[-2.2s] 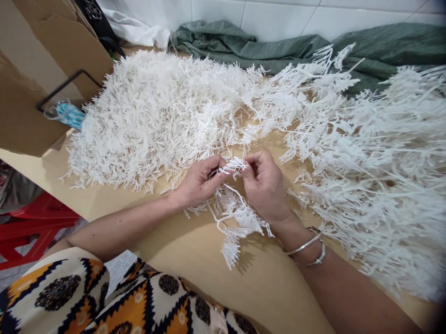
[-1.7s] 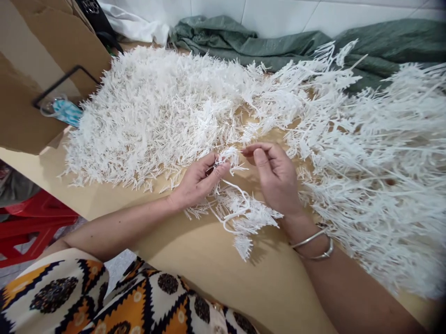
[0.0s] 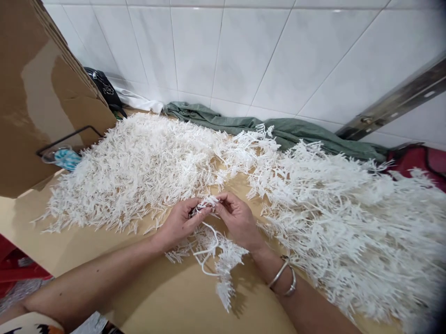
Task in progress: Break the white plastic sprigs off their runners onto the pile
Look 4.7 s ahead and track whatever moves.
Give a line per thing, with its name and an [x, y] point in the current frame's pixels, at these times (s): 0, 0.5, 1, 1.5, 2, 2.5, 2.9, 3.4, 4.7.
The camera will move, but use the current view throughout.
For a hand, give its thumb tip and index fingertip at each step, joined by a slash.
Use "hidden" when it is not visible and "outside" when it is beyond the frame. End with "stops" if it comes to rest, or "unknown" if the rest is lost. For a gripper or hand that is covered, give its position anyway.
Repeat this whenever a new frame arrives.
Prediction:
white plastic runner with sprigs: [213, 239] [222, 263] [213, 250] [210, 237] [210, 237] [211, 237] [210, 239] [208, 247] [205, 241]
left hand: [210, 209]/[204, 217] [216, 229]/[207, 233] [207, 213]/[200, 221] [206, 202]/[205, 211] [207, 204]/[206, 209] [208, 207]/[207, 209] [208, 209]/[208, 212] [210, 213]/[208, 216] [209, 208]/[206, 204]
right hand: [213, 202]/[212, 204] [226, 188]/[225, 198] [211, 204]/[206, 200] [226, 193]/[216, 192] [220, 196]/[217, 195] [216, 201]/[215, 203] [214, 204]/[213, 207] [223, 196]/[221, 187] [213, 202]/[213, 205]

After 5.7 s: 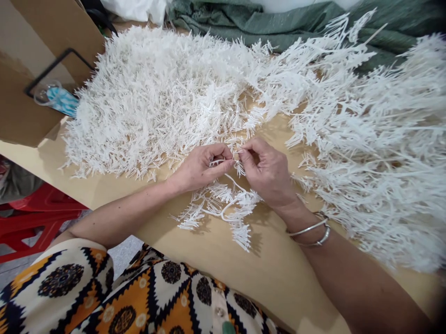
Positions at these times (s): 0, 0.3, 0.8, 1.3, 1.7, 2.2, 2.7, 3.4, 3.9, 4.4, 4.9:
white plastic runner with sprigs: [227, 193] [228, 194] [225, 192] [232, 213] [225, 191] [232, 202] [228, 191] [228, 189] [227, 189] [228, 194] [246, 205]
left hand: [237, 167]/[230, 172] [240, 162]/[228, 167] [233, 157]/[226, 162] [249, 180]/[242, 181] [232, 153]/[222, 157] [242, 168]/[236, 168] [228, 143]/[232, 145] [234, 152]/[226, 151] [232, 150]/[225, 154] [237, 160]/[231, 162] [247, 181]/[248, 177]
right hand: [243, 149]/[244, 157] [255, 141]/[253, 129] [238, 154]/[236, 157] [264, 135]/[265, 142] [237, 152]/[238, 156] [266, 134]/[259, 143] [246, 148]/[238, 137] [239, 153]/[249, 143] [239, 154]/[241, 153] [244, 152]/[244, 156] [253, 144]/[247, 136]

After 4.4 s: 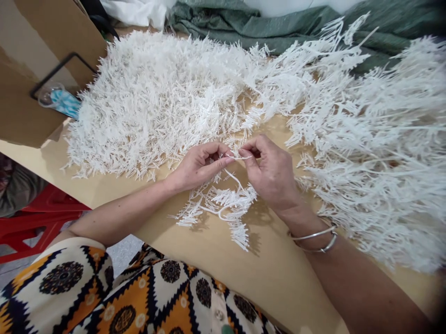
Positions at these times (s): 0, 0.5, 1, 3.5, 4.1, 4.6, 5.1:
white plastic runner with sprigs: [226, 193] [243, 204] [231, 188] [216, 176] [218, 186] [239, 175] [228, 181]
left hand: [235, 160]/[230, 162] [244, 180]/[245, 175] [225, 144]/[224, 145] [233, 160]/[233, 151] [222, 135]/[227, 145] [211, 135]/[211, 145] [234, 155]/[236, 149]
right hand: [242, 152]/[242, 156] [251, 144]/[245, 136] [229, 159]/[229, 151] [263, 176]/[259, 148] [237, 185]/[236, 160] [256, 168]/[259, 163] [237, 182]/[234, 174]

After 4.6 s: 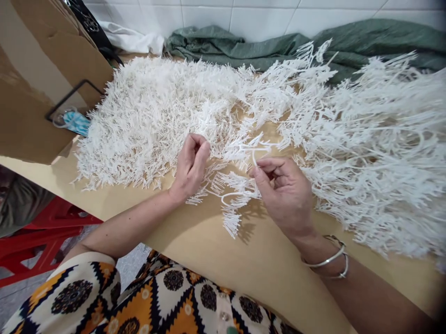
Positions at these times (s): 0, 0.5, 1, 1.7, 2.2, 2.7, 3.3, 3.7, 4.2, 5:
white plastic runner with sprigs: [238, 178] [229, 184] [234, 195] [231, 208] [226, 209] [226, 199] [226, 203] [226, 204] [227, 209] [223, 218]
left hand: [212, 145]/[211, 153] [233, 161]/[234, 155] [242, 177]/[239, 175] [243, 185]/[237, 186] [241, 181]/[235, 185] [240, 171]/[227, 181] [243, 177]/[229, 187] [242, 177]/[236, 183] [247, 186]/[241, 191] [250, 208]/[243, 211]
right hand: [253, 171]/[255, 166] [237, 185]/[234, 177] [253, 167]/[255, 168] [249, 163]/[257, 169] [261, 156]/[260, 147] [246, 167]/[247, 172] [259, 158]/[253, 155] [242, 172]/[244, 175] [261, 158]/[261, 152] [252, 162]/[256, 173]

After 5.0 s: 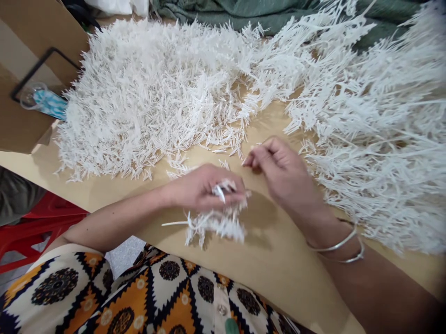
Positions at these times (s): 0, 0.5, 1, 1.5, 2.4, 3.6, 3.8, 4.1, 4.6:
white plastic runner with sprigs: [217, 213] [220, 196] [222, 198] [222, 200] [225, 196] [227, 190] [227, 191] [224, 198] [224, 194]
left hand: [248, 202]/[240, 205] [237, 161]/[231, 164] [239, 166]/[235, 168] [238, 165]/[231, 169] [237, 162]/[234, 160] [238, 154]/[230, 152] [239, 158]/[230, 159] [243, 171]/[231, 172] [236, 158]/[224, 163]
right hand: [253, 148]/[257, 162] [234, 170]/[235, 157] [241, 165]/[239, 161] [237, 166]/[238, 164] [249, 153]/[247, 147] [257, 149]/[247, 146] [246, 155]/[249, 154] [259, 146]/[266, 148] [253, 155]/[246, 136]

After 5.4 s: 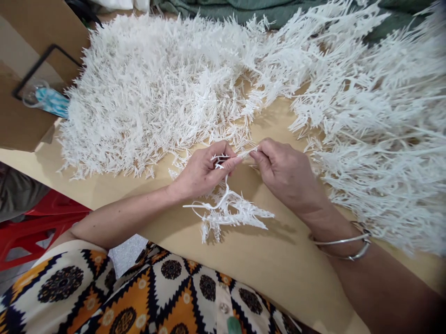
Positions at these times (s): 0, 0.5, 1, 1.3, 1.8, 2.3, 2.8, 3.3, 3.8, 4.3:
white plastic runner with sprigs: [229, 197] [231, 192] [230, 196] [229, 195] [231, 189] [222, 168] [224, 167] [235, 161] [240, 160] [242, 173]
left hand: [246, 163]/[232, 167] [244, 152]/[227, 161] [244, 162]/[231, 167] [245, 159]/[231, 167] [240, 154]/[228, 160] [214, 120]/[206, 134] [221, 124]/[219, 135] [234, 148]/[229, 126] [231, 149]/[242, 140] [249, 169]/[229, 165]
right hand: [251, 152]/[263, 163] [280, 137]/[266, 123] [254, 151]/[253, 157] [278, 137]/[272, 135] [240, 164]/[241, 169] [270, 144]/[267, 145] [256, 170]/[242, 142] [249, 163]/[265, 139] [285, 137]/[288, 129] [271, 148]/[291, 138]

